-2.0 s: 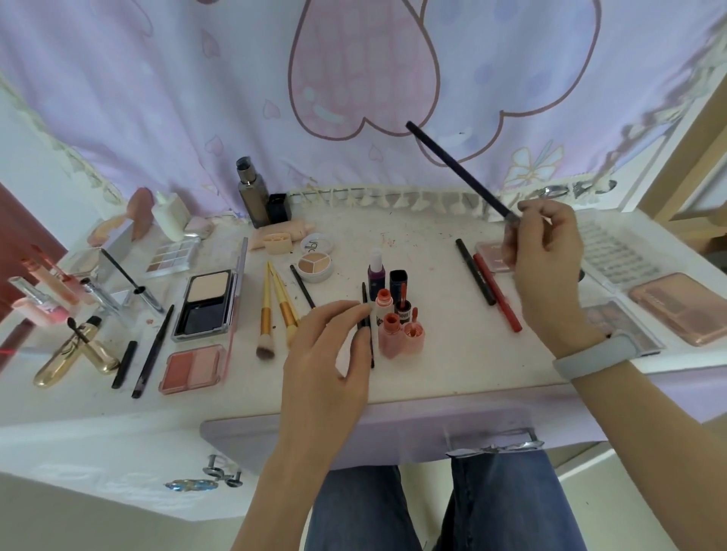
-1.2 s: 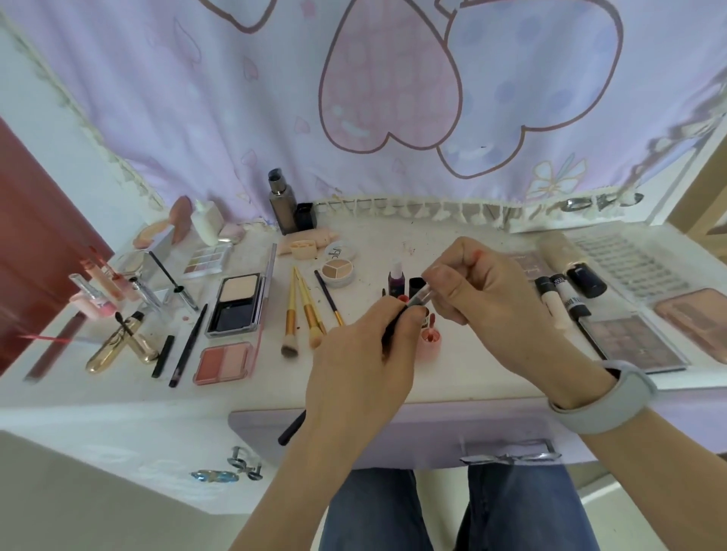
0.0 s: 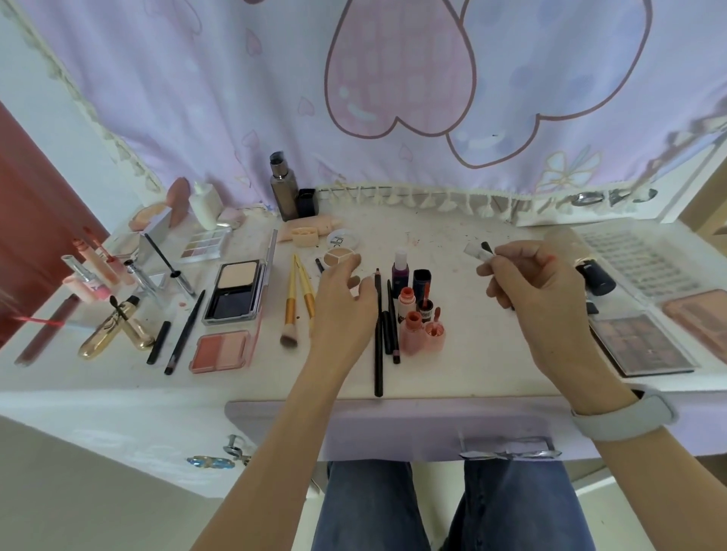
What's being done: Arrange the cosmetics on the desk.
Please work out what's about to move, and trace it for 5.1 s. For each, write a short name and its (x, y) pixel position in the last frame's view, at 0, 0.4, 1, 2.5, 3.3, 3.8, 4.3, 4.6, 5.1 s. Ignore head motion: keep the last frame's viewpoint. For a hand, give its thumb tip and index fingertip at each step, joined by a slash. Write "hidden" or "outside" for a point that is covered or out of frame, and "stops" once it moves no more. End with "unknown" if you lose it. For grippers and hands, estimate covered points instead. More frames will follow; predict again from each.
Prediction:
small clear pencil cap: (478, 252) (392, 318) hidden hidden (359, 337) (359, 337) (359, 337) (359, 337) hidden
black eyeliner pen: (487, 248) (487, 248) (494, 263) (499, 252) (442, 352) (371, 341) (358, 336) (359, 324) (359, 324)
black eyeliner cap: hidden hidden hidden hidden hidden (312, 364) (307, 355) (343, 326) (351, 348)
left hand: (365, 271)/(368, 246) (384, 308)/(402, 297) (368, 302)/(352, 299) (398, 323)/(383, 278) (428, 368)/(431, 338) (322, 351)/(315, 339) (321, 337)/(323, 329) (351, 313)/(339, 302) (368, 335)/(356, 314)
right hand: (491, 259)/(496, 252) (391, 330)/(396, 321) (496, 295)/(501, 280) (560, 223)/(547, 241) (450, 326)/(449, 333) (387, 368)/(378, 340) (349, 373)/(358, 351) (410, 374)/(399, 368) (495, 327)/(477, 320)

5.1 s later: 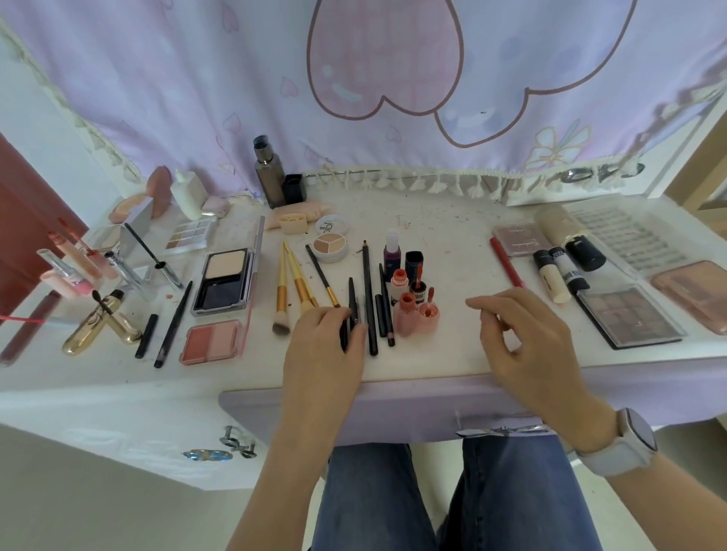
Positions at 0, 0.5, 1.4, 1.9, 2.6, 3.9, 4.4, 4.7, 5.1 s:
black eyeliner cap: (345, 333) (347, 323) (350, 312) stops
red eyeliner pen: (508, 266) (504, 258) (426, 318) (417, 336) (459, 277) (345, 311) stops
red eyeliner cap: hidden hidden hidden hidden hidden (289, 339) (294, 329) (313, 333) (336, 338)
left hand: (362, 319)/(348, 299) (368, 333)/(362, 292) (378, 345)/(357, 281) (389, 355)/(402, 348) (324, 308)/(343, 258) (298, 339)/(292, 305) (305, 327)/(302, 309) (310, 320)/(316, 310) (327, 324)/(328, 305)
right hand: (489, 305)/(471, 299) (505, 286)/(518, 286) (445, 287)/(434, 289) (412, 328)/(406, 332) (480, 287)/(444, 264) (344, 367)/(338, 353) (337, 358)/(337, 347) (353, 367)/(347, 337) (364, 368)/(356, 339)

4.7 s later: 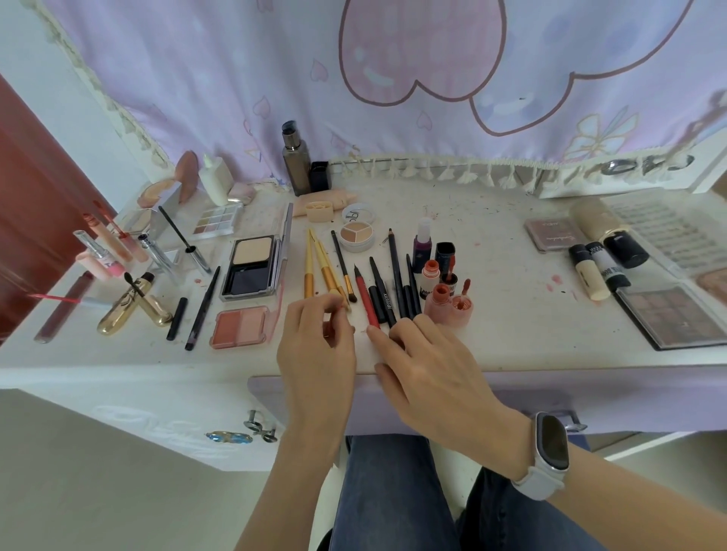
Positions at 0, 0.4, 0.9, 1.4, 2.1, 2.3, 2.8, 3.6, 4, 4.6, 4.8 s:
red eyeliner cap: (343, 322) (364, 327) (369, 320) (367, 315) (357, 315) stops
small four-colour eyeshadow palette: (553, 233) (553, 233) (553, 233) (553, 233) (553, 233) (556, 234) (548, 215) (582, 34) (515, 25) (442, 108) (438, 123)
left hand: (340, 308)/(346, 299) (357, 313)/(358, 294) (369, 340)/(365, 314) (379, 329)/(369, 314) (544, 314)/(547, 290) (557, 290)/(556, 267) (544, 283)/(533, 268) (582, 4)/(589, 21) (540, 65)/outside (456, 137)/(446, 89) (457, 145)/(448, 106)
right hand: (383, 357)/(376, 327) (393, 358)/(385, 329) (396, 362)/(382, 337) (418, 380)/(398, 357) (589, 257)/(567, 244) (563, 240)/(545, 215) (535, 226)/(530, 190) (570, 82)/outside (507, 23)/(487, 53) (444, 117)/(436, 126) (447, 132)/(439, 137)

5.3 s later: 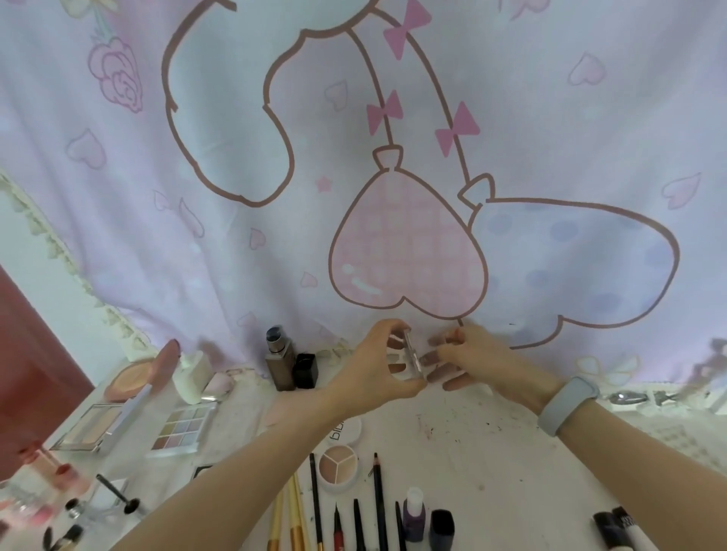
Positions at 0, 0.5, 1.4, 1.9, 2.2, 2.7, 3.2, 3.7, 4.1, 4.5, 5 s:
small four-colour eyeshadow palette: (411, 356) (382, 383) (381, 388) stops
beige foundation bottle: (614, 457) (614, 457) (614, 457) (620, 454) (621, 440) (596, 373) (537, 362) (538, 353) (532, 354) (523, 353) (513, 358)
black foundation cap with wand: (669, 530) (669, 530) (669, 530) (691, 497) (721, 453) (723, 360) (646, 344) (640, 333) (625, 334) (611, 331) (651, 303)
left hand: (426, 378)/(414, 329) (374, 402)/(369, 356) (477, 397)/(468, 373) (578, 470)/(567, 419) (661, 497)/(622, 385) (646, 406)/(585, 390) (568, 384)/(537, 369) (564, 374)/(540, 356) (558, 375)/(533, 359) (548, 373)/(524, 359) (542, 381)/(520, 359)
right hand: (430, 352)/(424, 345) (428, 374)/(422, 378) (621, 446)/(623, 426) (672, 479)/(682, 463) (714, 416)/(698, 430) (689, 306)/(688, 336) (624, 324)/(599, 319) (599, 282)/(614, 320) (584, 288)/(591, 313) (581, 295)/(588, 315) (624, 273)/(608, 284)

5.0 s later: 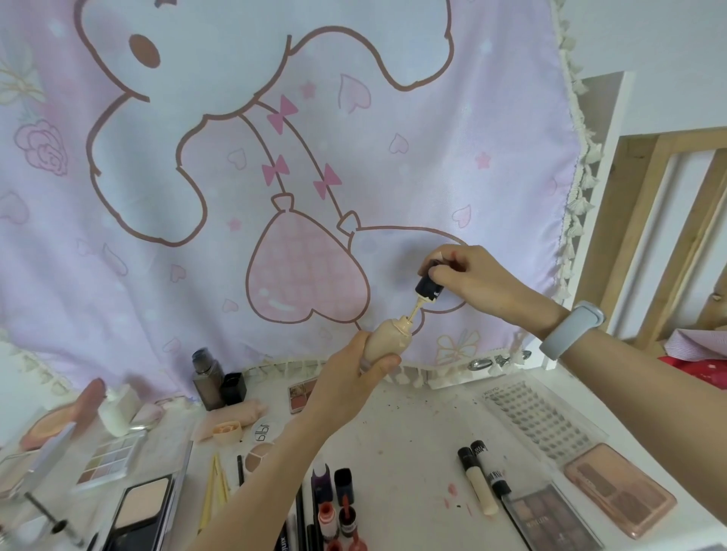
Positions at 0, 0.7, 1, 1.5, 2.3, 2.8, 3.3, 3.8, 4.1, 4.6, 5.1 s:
beige foundation bottle: (386, 342) (381, 338) (380, 346) (382, 348) (316, 371) (323, 391) (316, 404) (324, 406) (329, 399) (334, 411) (334, 411)
black foundation cap with wand: (431, 284) (425, 300) (440, 292) (428, 289) (400, 375) (370, 398) (358, 408) (355, 408) (352, 404) (354, 412) (354, 412)
cream lip gloss tube: (482, 490) (482, 490) (482, 490) (482, 490) (482, 490) (482, 490) (482, 490) (482, 490) (482, 490) (482, 490) (443, 465)
left hand: (396, 351)/(385, 339) (389, 346)/(384, 342) (389, 354)/(380, 350) (395, 356)/(382, 347) (331, 374)/(329, 369) (337, 400)/(331, 388) (339, 414)/(322, 390) (331, 423)/(331, 386) (341, 417)/(329, 382) (312, 400)/(303, 381) (343, 428)/(341, 404)
right hand: (428, 269)/(418, 277) (438, 299)/(414, 296) (447, 285)/(431, 287) (429, 283)/(416, 288) (412, 377)/(392, 366) (366, 412)/(367, 397) (358, 417)/(362, 413) (354, 412)/(354, 404) (352, 407)/(354, 399) (417, 419)/(410, 402) (435, 462)/(423, 447)

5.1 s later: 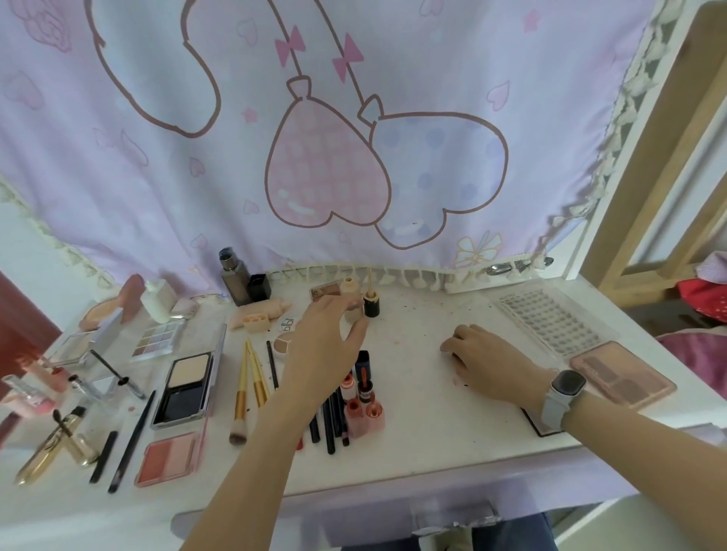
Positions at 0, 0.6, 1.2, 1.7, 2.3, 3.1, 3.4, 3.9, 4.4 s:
cream lip gloss tube: (454, 347) (409, 317) (380, 295) (372, 289) (346, 278) (392, 347) (391, 348) (393, 356) hidden
black lip gloss applicator cap: hidden (435, 312) (406, 290) (395, 286) (453, 280) (412, 357) (409, 356) (411, 358) hidden
black and silver cosmetic tube: (499, 359) (499, 359) (499, 359) (499, 359) (499, 359) (499, 359) (499, 359) (486, 350) (455, 334)
left hand: (362, 311)/(360, 292) (423, 314)/(412, 301) (386, 287)/(389, 292) (375, 282)/(381, 284) (347, 270)/(355, 269) (401, 351)/(396, 336) (401, 356)/(394, 336) (392, 312)/(389, 298) (460, 340)/(455, 315)
right hand: (447, 351)/(436, 340) (427, 284)/(431, 312) (408, 270)/(393, 282) (398, 280)/(381, 253) (448, 283)/(444, 280) (408, 357)/(404, 352) (410, 354)/(406, 334) (478, 346)/(478, 323) (469, 325)/(471, 321)

